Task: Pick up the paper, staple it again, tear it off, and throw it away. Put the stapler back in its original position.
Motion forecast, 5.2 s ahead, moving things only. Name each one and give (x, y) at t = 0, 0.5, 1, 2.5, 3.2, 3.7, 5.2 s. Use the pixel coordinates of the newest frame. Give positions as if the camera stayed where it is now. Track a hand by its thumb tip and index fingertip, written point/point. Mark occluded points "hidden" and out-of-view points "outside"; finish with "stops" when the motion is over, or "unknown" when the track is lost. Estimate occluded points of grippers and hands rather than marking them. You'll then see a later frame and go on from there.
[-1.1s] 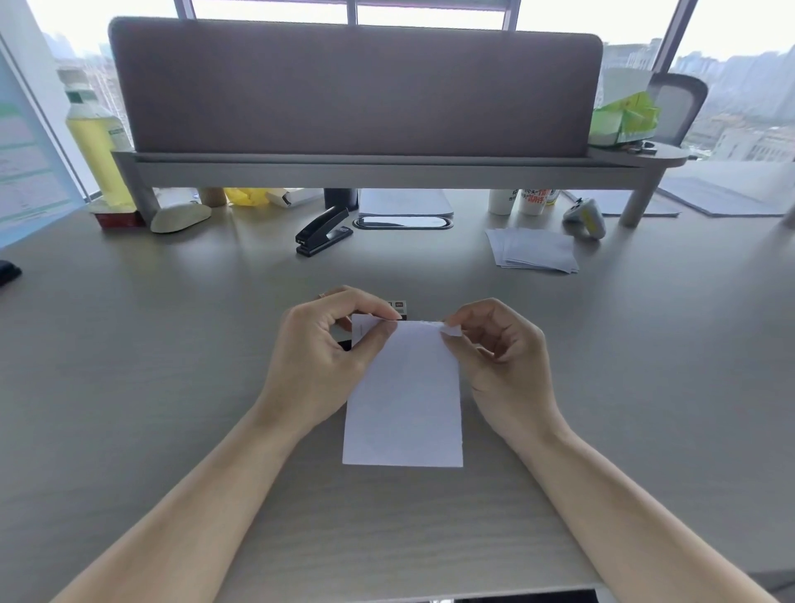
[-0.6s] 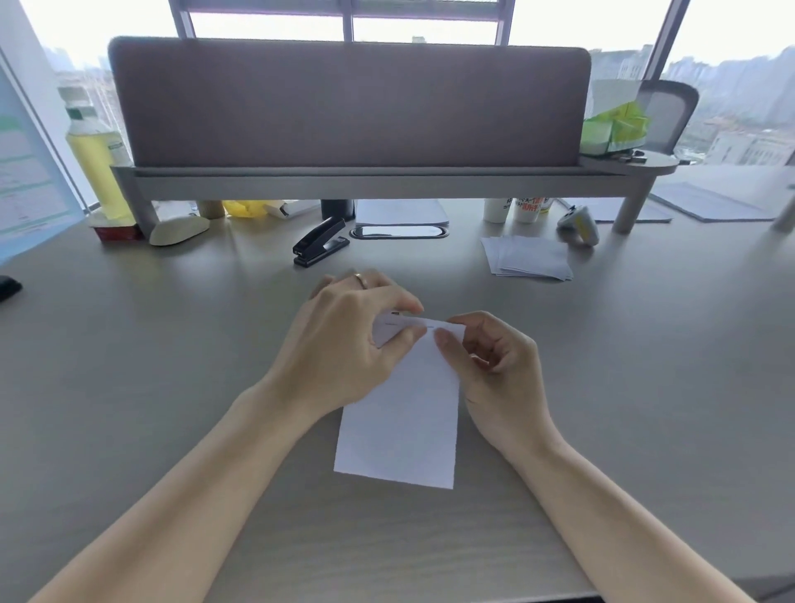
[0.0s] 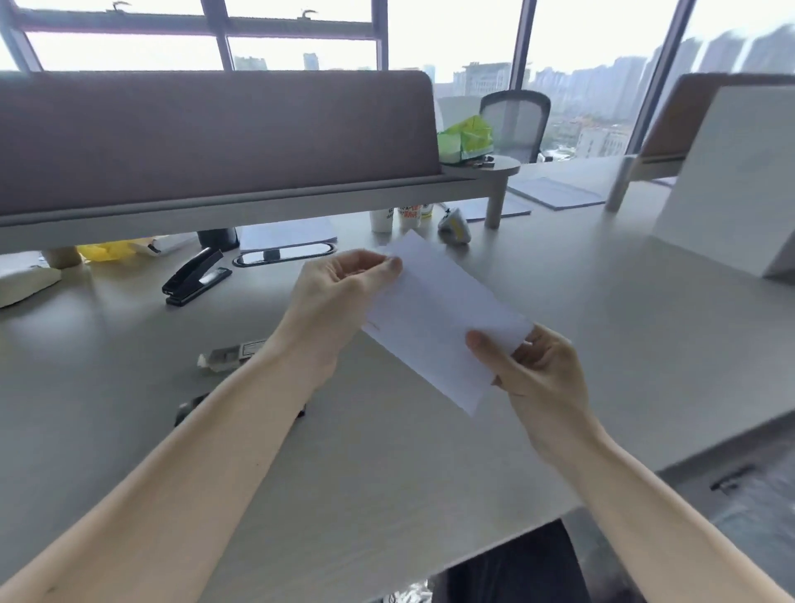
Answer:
white sheet of paper: (442, 321) outside outside outside hidden hidden hidden
black stapler: (236, 408) (236, 408) (236, 408) (236, 408) (236, 408) (236, 408) (230, 293)
left hand: (399, 262)/(406, 275) (691, 371)/(700, 388) outside outside (670, 260)/(687, 251) (220, 261)/(225, 264) (227, 293)/(196, 282)
right hand: (474, 340)/(471, 329) outside outside outside outside/(740, 347) (356, 239)/(334, 281) (310, 266)/(288, 297)

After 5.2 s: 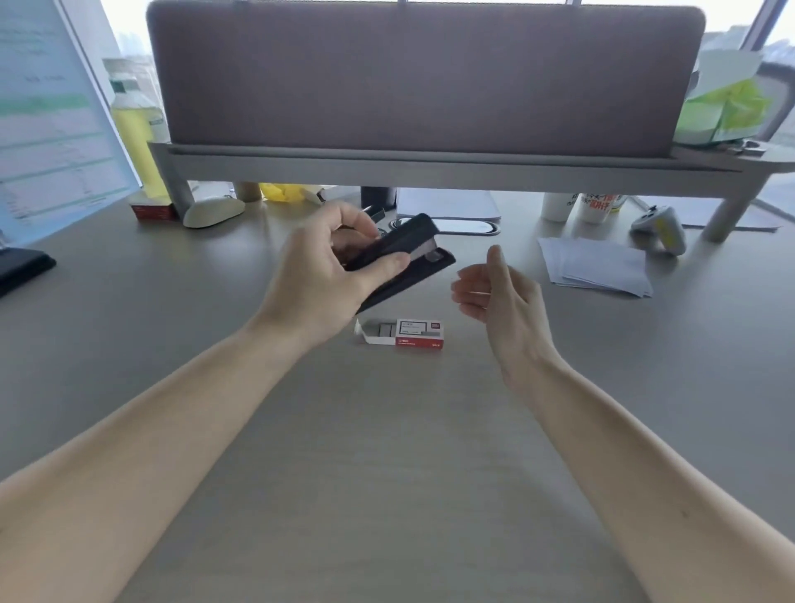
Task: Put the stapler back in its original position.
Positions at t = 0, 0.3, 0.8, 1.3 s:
black stapler: (397, 261) (383, 234) (388, 234) (377, 232)
left hand: (405, 262)/(376, 243) (394, 228)/(372, 211) (401, 240)/(383, 220) (399, 244)/(365, 223)
right hand: (495, 248)/(459, 280) (480, 247)/(448, 273) (474, 247)/(444, 272) (467, 249)/(439, 276)

